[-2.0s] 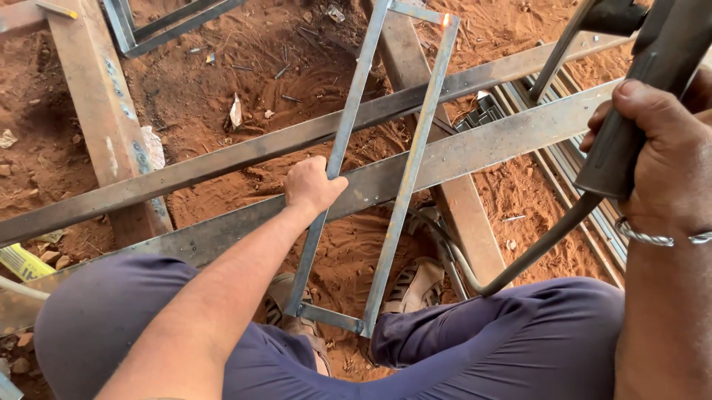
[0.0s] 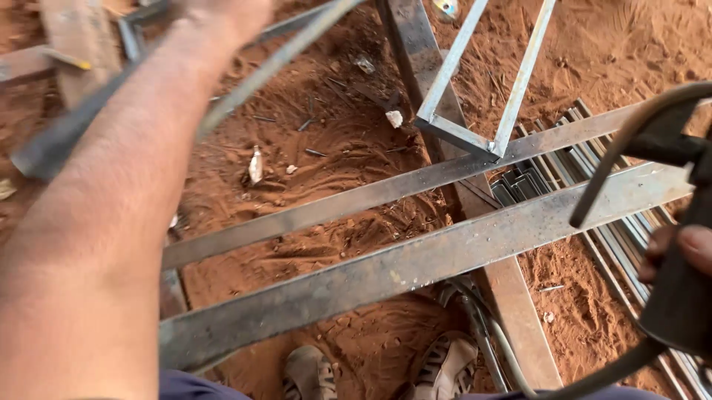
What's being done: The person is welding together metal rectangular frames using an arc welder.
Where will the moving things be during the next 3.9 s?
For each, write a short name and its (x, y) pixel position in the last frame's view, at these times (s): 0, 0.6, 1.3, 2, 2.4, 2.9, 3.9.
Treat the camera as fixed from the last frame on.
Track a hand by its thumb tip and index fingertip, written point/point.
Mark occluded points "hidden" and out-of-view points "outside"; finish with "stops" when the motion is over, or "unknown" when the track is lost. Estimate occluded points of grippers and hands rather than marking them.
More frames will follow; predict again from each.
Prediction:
electrode holder with cable: (688, 239) (659, 274) (395, 163) (313, 135) stops
rectangular metal frame: (189, 72) (336, 301) (307, 247) (279, 254) (279, 256) (280, 261) (272, 261)
left hand: (303, 28)/(264, 13) (318, 187)/(309, 204) (284, 214)/(275, 216) (284, 199)/(262, 169) (285, 204)/(262, 169) stops
right hand: (682, 246)/(657, 256) (667, 289)/outside (390, 146)/(384, 143) (307, 151)/(308, 139) (309, 157)/(318, 115) (305, 158)/(315, 113) (307, 153)/(306, 119)

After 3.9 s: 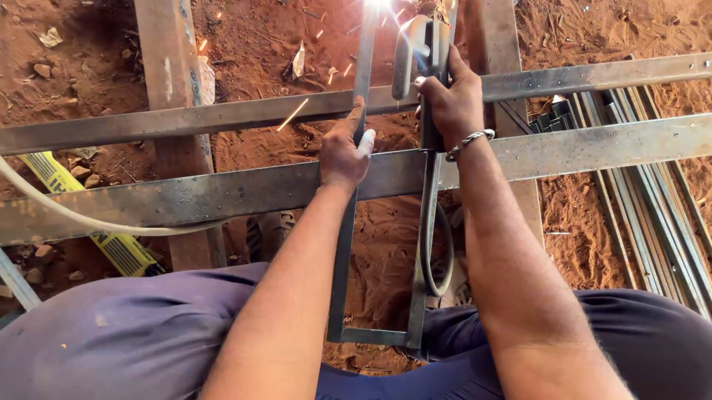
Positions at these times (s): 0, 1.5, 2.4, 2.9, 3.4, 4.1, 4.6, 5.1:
electrode holder with cable: (429, 67) (432, 71) (414, 62) (409, 66) (408, 66) (407, 67) (434, 43) (667, 60)
rectangular metal frame: (392, 169) (392, 173) (391, 165) (391, 165) (392, 163) (392, 164) (390, 157) (455, 167)
left hand: (371, 132)/(360, 95) (372, 133)/(360, 97) (370, 130)/(359, 96) (370, 129)/(359, 93) (371, 128)/(359, 90) (371, 126)/(359, 91) (382, 89)/(363, 68) (498, 121)/(504, 86)
right hand: (424, 84)/(429, 50) (423, 84)/(433, 50) (402, 91)/(435, 32) (396, 87)/(432, 27) (391, 80)/(428, 27) (391, 78)/(429, 29) (431, 51)/outside (687, 40)/(674, 16)

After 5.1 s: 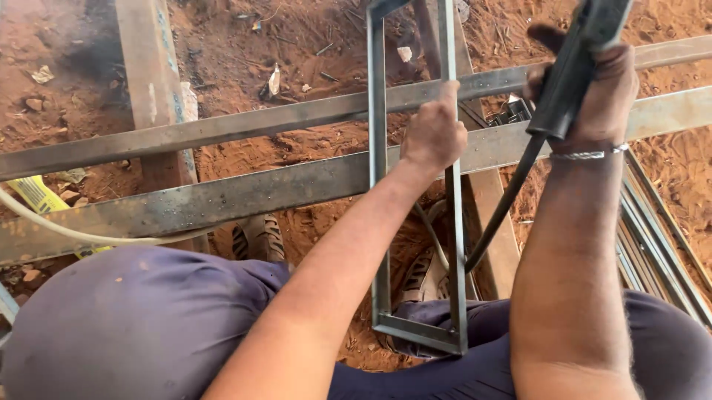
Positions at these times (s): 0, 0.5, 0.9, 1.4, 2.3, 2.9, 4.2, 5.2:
electrode holder with cable: (578, 56) (454, 82) (402, 64) (385, 72) (386, 74) (386, 74) (350, 78) (346, 84)
rectangular metal frame: (415, 167) (370, 174) (369, 174) (370, 171) stops
left hand: (450, 120)/(451, 88) (411, 145)/(411, 129) (333, 135)/(313, 112) (332, 133)/(315, 111) (333, 142)/(323, 137) (333, 135)/(316, 111) (335, 128)/(321, 109) (343, 132)/(327, 117)
right hand: (590, 37)/(580, 17) (451, 97)/(450, 83) (394, 105)/(428, 44) (391, 115)/(404, 54) (391, 110)/(405, 49) (387, 110)/(402, 50) (350, 89)/(347, 78) (341, 92)/(341, 74)

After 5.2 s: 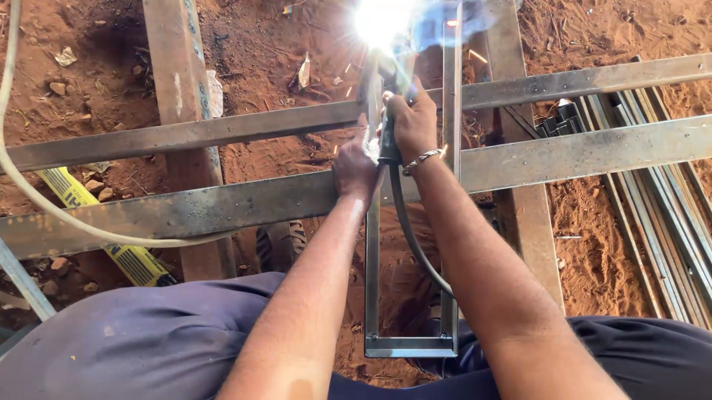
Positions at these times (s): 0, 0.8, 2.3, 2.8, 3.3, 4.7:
electrode holder with cable: (393, 89) (387, 93) hidden hidden outside (424, 65)
rectangular metal frame: (414, 178) (411, 179) (412, 102) (418, 117) (431, 188) (414, 176)
left hand: (385, 137)/(369, 121) (381, 140)/(369, 119) outside (385, 186)/(386, 177) (370, 233)/(375, 228) (368, 193)/(384, 128)

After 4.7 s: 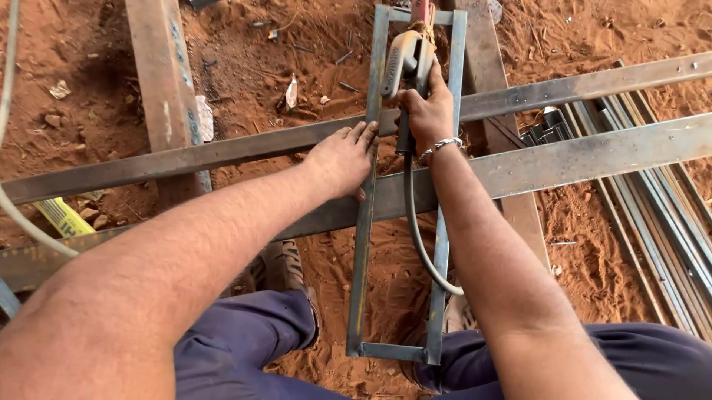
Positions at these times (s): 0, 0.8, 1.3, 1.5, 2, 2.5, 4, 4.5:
right hand: (402, 95)/(425, 51) (401, 92)/(434, 50) (400, 92)/(429, 48) (402, 92)/(428, 48) (405, 89)/(415, 54) (404, 89)/(412, 58) (412, 89)/(447, 44) (408, 88)/(446, 45)

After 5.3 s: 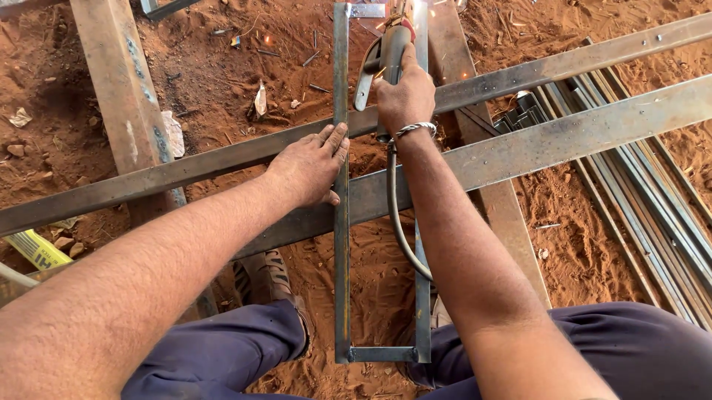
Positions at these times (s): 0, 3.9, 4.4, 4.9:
electrode holder with cable: (393, 58) outside outside (602, 76)
rectangular metal frame: (382, 183) (393, 196) stops
right hand: (375, 81)/(412, 43) outside outside (579, 88)/(581, 65)

